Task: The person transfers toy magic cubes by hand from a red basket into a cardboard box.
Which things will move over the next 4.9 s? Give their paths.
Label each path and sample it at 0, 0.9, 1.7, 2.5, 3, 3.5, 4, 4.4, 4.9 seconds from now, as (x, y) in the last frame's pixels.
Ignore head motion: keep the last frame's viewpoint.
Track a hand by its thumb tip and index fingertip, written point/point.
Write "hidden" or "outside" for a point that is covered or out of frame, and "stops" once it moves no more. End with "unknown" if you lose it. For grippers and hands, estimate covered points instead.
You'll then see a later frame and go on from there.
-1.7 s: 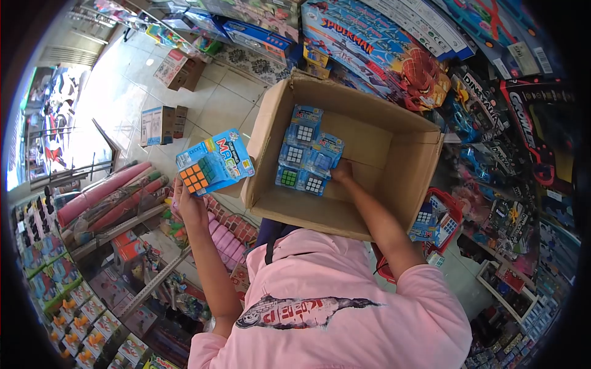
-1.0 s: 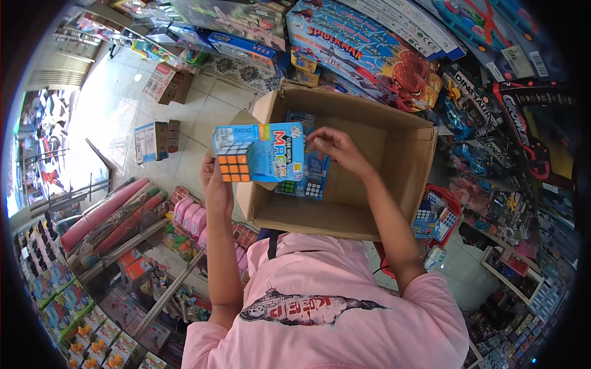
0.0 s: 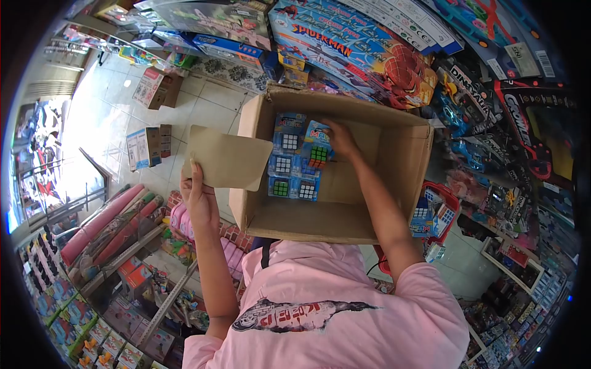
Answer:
blue carded cube pack, blue face: (228, 160) (228, 165) (305, 187) (328, 183) (336, 180) stops
left hand: (194, 166)/(196, 154) (197, 172)/(199, 161) (283, 148)/(290, 141) (305, 178)/(296, 172) (266, 231)/(263, 226) (287, 267)/(284, 265) (306, 266)/(303, 268) (420, 268)/(419, 261) (429, 259)/(425, 253)
right hand: (323, 130)/(322, 121) (315, 151)/(322, 135) (326, 192)/(305, 174) (321, 192)/(332, 182) (348, 197)/(354, 199) (359, 265)/(361, 267) (389, 279)/(388, 280) (457, 259)/(455, 255) (426, 256)/(429, 253)

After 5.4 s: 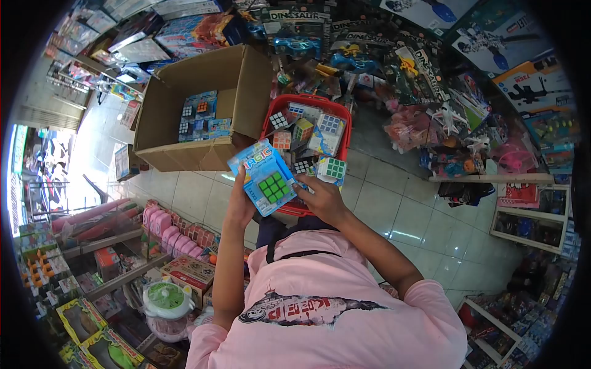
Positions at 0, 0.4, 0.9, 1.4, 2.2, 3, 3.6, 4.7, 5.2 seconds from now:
blue carded cube pack, green face: (264, 177) (243, 199) (242, 204) (257, 202) (262, 216) (252, 208) (245, 211) stops
blue carded cube pack, blue face: (279, 122) (279, 122) (273, 129) (271, 180) (273, 182) (249, 175) (240, 177) stops
white carded cube pack, green face: (331, 172) (331, 172) (331, 172) (331, 172) (331, 172) (327, 177) (305, 146) (298, 139) hidden
left hand: (243, 167)/(263, 163) (230, 192)/(234, 187) (224, 199)/(232, 196) (236, 189)/(246, 188) (241, 191)/(253, 188) (229, 194)/(235, 188) (222, 198)/(229, 191) stops
right hand: (304, 192)/(302, 187) (283, 156)/(284, 139) (277, 126)/(280, 129) (282, 170)/(281, 163) (288, 170)/(282, 163) (327, 180)/(328, 153) (308, 144)/(317, 161) (297, 175)/(291, 168) (307, 182)/(300, 162)

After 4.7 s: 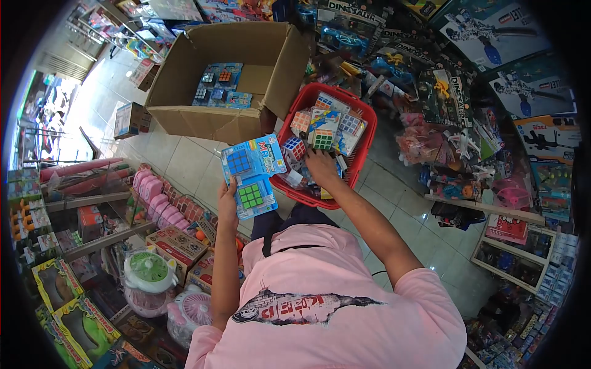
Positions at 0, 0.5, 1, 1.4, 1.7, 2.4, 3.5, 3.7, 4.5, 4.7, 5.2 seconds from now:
blue carded cube pack, green face: (253, 195) (255, 191) (241, 184) (182, 170) (152, 165) (149, 95) (176, 75) (176, 75) (181, 77) stops
blue carded cube pack, blue face: (252, 159) (253, 155) (242, 146) (186, 133) (159, 131) (161, 68) (188, 58) (190, 57) stops
blue carded cube pack, white face: (319, 168) (321, 162) (315, 140) (243, 113) (201, 80) (232, 68) (250, 100) (239, 87) (247, 85) (241, 88) (239, 94)
left hand: (232, 177)/(239, 172) (234, 174)/(241, 169) (222, 166)/(229, 161) (168, 153)/(175, 146) (142, 149)/(150, 143) (142, 83)/(150, 80) (170, 67)/(176, 66) (171, 65)/(179, 65) (175, 67)/(182, 67) stops
right hand: (314, 164)/(310, 156) (329, 173)/(327, 152) (330, 141)/(339, 116) (247, 113)/(253, 97) (209, 80)/(209, 86) (238, 68)/(238, 69) (250, 106)/(258, 109) (238, 77)/(243, 84) (240, 94)/(241, 86) (235, 95)/(235, 88) (204, 56)/(205, 60)

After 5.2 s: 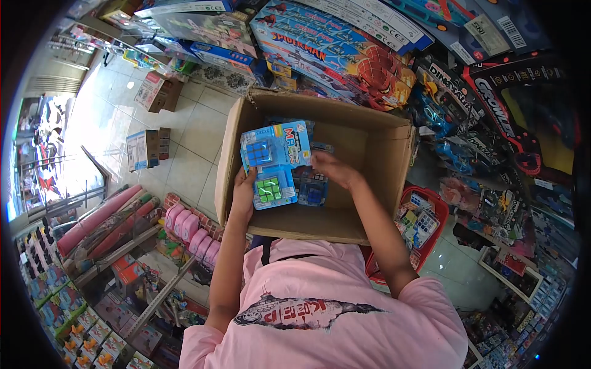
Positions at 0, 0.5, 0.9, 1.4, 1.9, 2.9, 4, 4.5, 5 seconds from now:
blue carded cube pack, green face: (272, 187) (270, 177) (270, 178) (261, 185) (266, 191) (339, 189) (325, 247) hidden hidden
blue carded cube pack, blue face: (275, 148) (325, 132) (329, 143) (321, 142) (323, 146) stops
left hand: (253, 166)/(260, 159) (262, 163)/(267, 163) (261, 164)/(266, 163) (249, 172)/(255, 170) (255, 179)/(260, 176) (330, 192)/(327, 191) (260, 265)/(255, 261) (297, 289)/(302, 289) (329, 299)/(329, 298)
right hand: (305, 164)/(299, 161) (336, 138)/(336, 134) (338, 137)/(341, 134) (315, 152)/(325, 140) (276, 206)/(277, 180) (336, 190)/(341, 186) (280, 266)/(274, 261) (323, 250)/(325, 242) (363, 275)/(365, 269)

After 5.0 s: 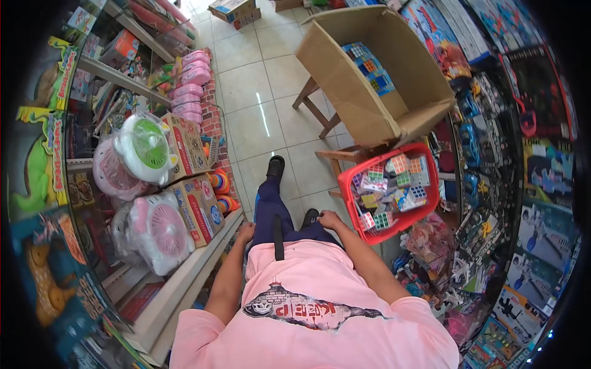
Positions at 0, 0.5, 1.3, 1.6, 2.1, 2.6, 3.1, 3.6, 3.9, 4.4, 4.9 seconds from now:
white carded cube pack, red face: (413, 197) (413, 197) (413, 197) (415, 196) (415, 191) (376, 187) stops
blue carded cube pack, green face: hidden hidden hidden hidden hidden hidden hidden (412, 202) (415, 201) (423, 200) (422, 195)
left hand: (256, 222)/(254, 224) (278, 253)/(277, 254) (349, 199)/(349, 198) (422, 219)/(417, 214) (417, 210)/(419, 205) (378, 217)/(381, 207) (394, 215)/(391, 206) (411, 213)/(408, 212) (415, 213)/(412, 210) (424, 208)/(422, 205) (413, 214)/(411, 210)
right hand: (316, 217)/(320, 216) (366, 263)/(366, 266) (425, 212)/(427, 215) (427, 206)/(429, 198) (433, 201)/(436, 190) (403, 208)/(409, 183) (407, 189)/(401, 181) (421, 207)/(420, 202) (416, 202)/(416, 197) (432, 201)/(431, 193) (432, 201)/(426, 182)

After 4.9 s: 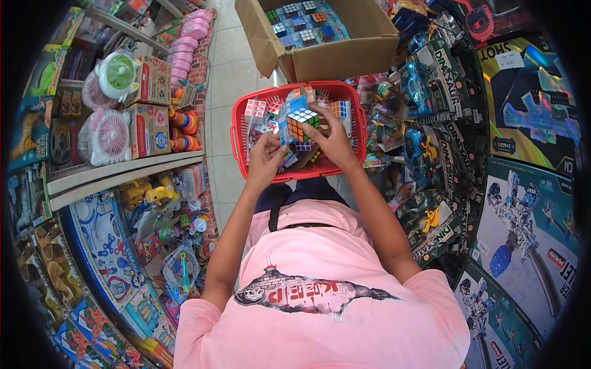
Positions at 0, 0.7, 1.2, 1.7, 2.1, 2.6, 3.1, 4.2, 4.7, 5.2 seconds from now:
blue carded cube pack, green face: (297, 121) (273, 143) (262, 153) (238, 153) (239, 150) (239, 143) (238, 136) (146, 120) (163, 41) outside
blue carded cube pack, blue face: hidden hidden hidden (305, 142) (269, 140) (240, 155) (220, 160) (152, 110) (192, 26) outside
left hand: (286, 146)/(282, 139) (260, 150)/(262, 146) (245, 159)/(247, 153) (220, 160)/(223, 153) (232, 154)/(235, 144) (235, 173)/(231, 152) (218, 175)/(218, 157) (145, 129)/(152, 118) (156, 47)/(160, 43) outside
right hand: (304, 127)/(311, 109) (305, 139)/(304, 139) (306, 156)/(307, 156) (325, 133)/(322, 128) (290, 126)/(288, 125) (256, 144)/(264, 143) (242, 158)/(247, 153) (153, 117)/(166, 111) (194, 29)/(206, 30) outside

